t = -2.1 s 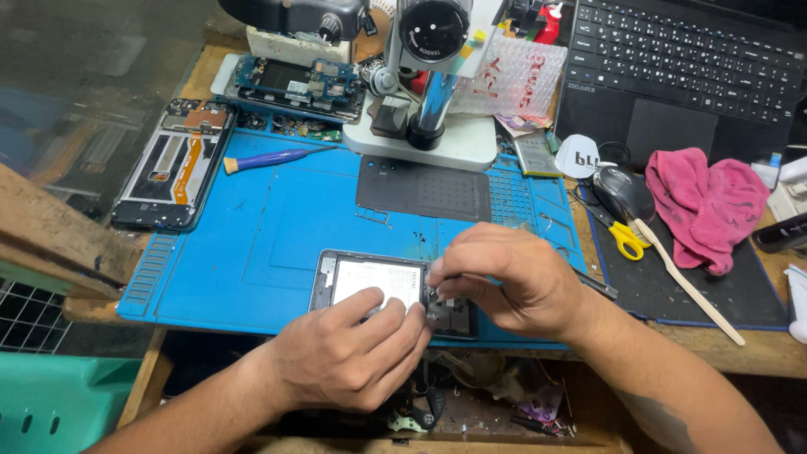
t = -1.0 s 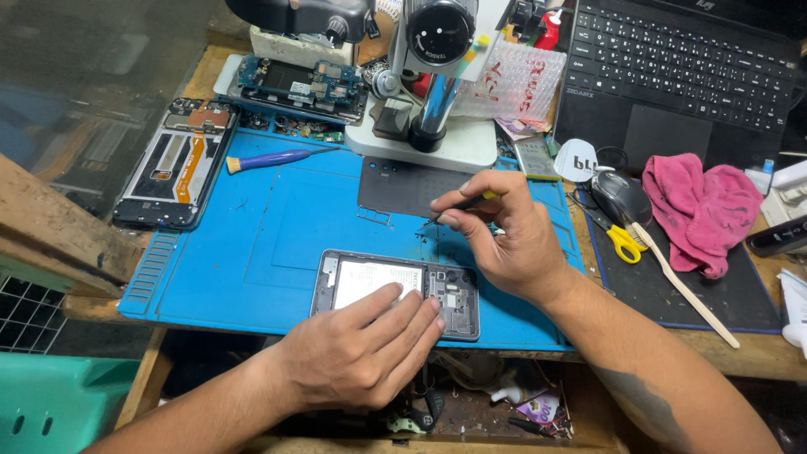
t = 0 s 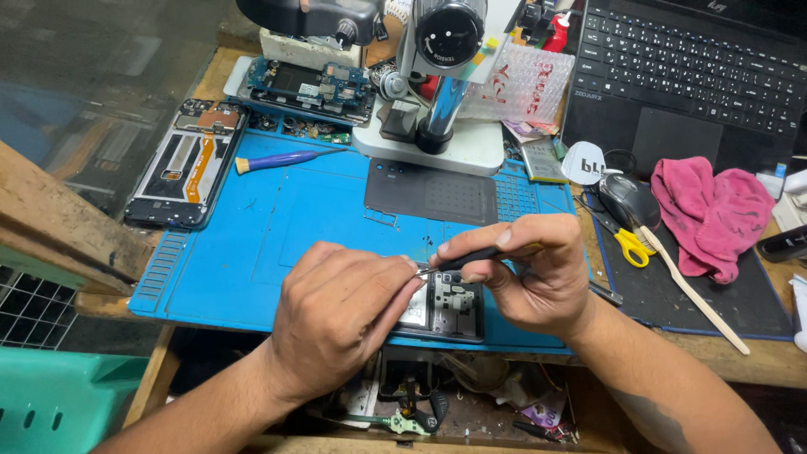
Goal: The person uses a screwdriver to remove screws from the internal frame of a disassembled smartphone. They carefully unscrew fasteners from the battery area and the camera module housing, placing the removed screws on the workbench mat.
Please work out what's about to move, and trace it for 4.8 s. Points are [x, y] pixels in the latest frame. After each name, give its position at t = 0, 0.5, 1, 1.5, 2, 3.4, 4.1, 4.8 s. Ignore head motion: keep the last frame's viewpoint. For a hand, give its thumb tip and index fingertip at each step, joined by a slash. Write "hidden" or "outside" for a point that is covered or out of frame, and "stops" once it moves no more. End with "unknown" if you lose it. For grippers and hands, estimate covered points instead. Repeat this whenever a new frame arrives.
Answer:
black precision screwdriver with yellow cap: [475, 257] [467, 279] [464, 275] [504, 290] [478, 305] [460, 306] [471, 294] [452, 319]
left hand: [415, 285]/[408, 268] [415, 285]/[408, 278] [435, 321]/[409, 278] [413, 348]/[414, 293] [414, 343]/[413, 289] [410, 344]/[412, 292] stops
right hand: [472, 265]/[511, 237] [454, 298]/[493, 271] [459, 290]/[487, 261] [504, 299]/[529, 250] [480, 310]/[495, 267] [456, 328]/[470, 275] [449, 327]/[461, 266] [451, 321]/[465, 289]

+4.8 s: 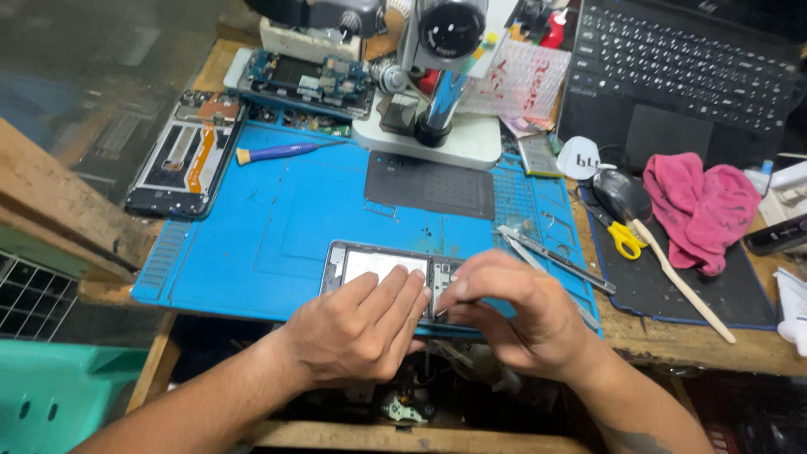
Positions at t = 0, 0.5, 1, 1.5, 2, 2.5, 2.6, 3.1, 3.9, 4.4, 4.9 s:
black precision screwdriver with yellow cap: [451, 308] [499, 255] [460, 202] [486, 243] [505, 262] [491, 296] [491, 295] [485, 301] [469, 292] [492, 227] [493, 227]
left hand: [406, 334]/[408, 288] [411, 333]/[417, 288] [410, 345]/[422, 309] [424, 293]/[404, 258] [412, 286]/[417, 265] [424, 302]/[420, 297] [425, 300]/[418, 298] [425, 299]/[418, 298] [427, 301]/[414, 295] [440, 329]/[415, 288] [438, 329]/[410, 298]
right hand: [449, 310]/[465, 277] [487, 271]/[508, 227] [446, 214]/[470, 179] [467, 258]/[508, 225] [490, 276]/[547, 246] [475, 312]/[531, 288] [477, 313]/[530, 290] [468, 317]/[515, 295] [459, 310]/[496, 278] [480, 233]/[503, 187] [480, 232]/[505, 187]

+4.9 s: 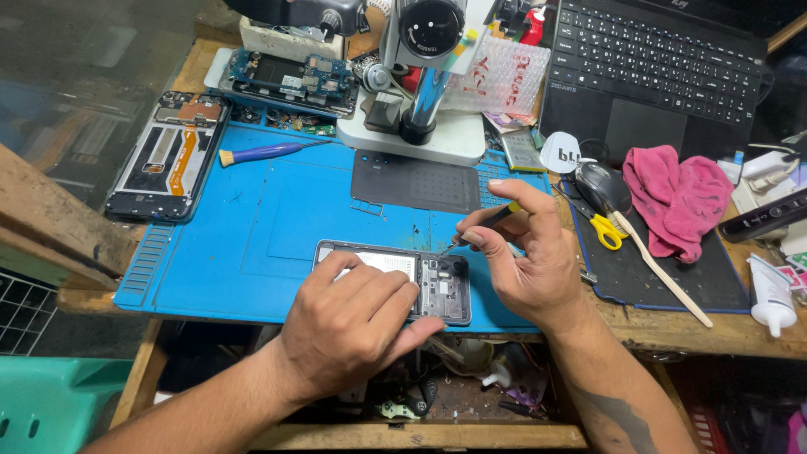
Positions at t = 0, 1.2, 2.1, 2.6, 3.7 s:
black precision screwdriver with yellow cap: [485, 224] [475, 232] [458, 230] [465, 207] [463, 231]
left hand: [435, 327]/[406, 297] [432, 356]/[436, 307] [420, 359]/[437, 318] [426, 359]/[438, 316] [407, 274]/[389, 245]
right hand: [473, 230]/[496, 185] [444, 244]/[473, 193] [454, 245]/[459, 202] [459, 207]/[486, 191] [459, 238]/[493, 221]

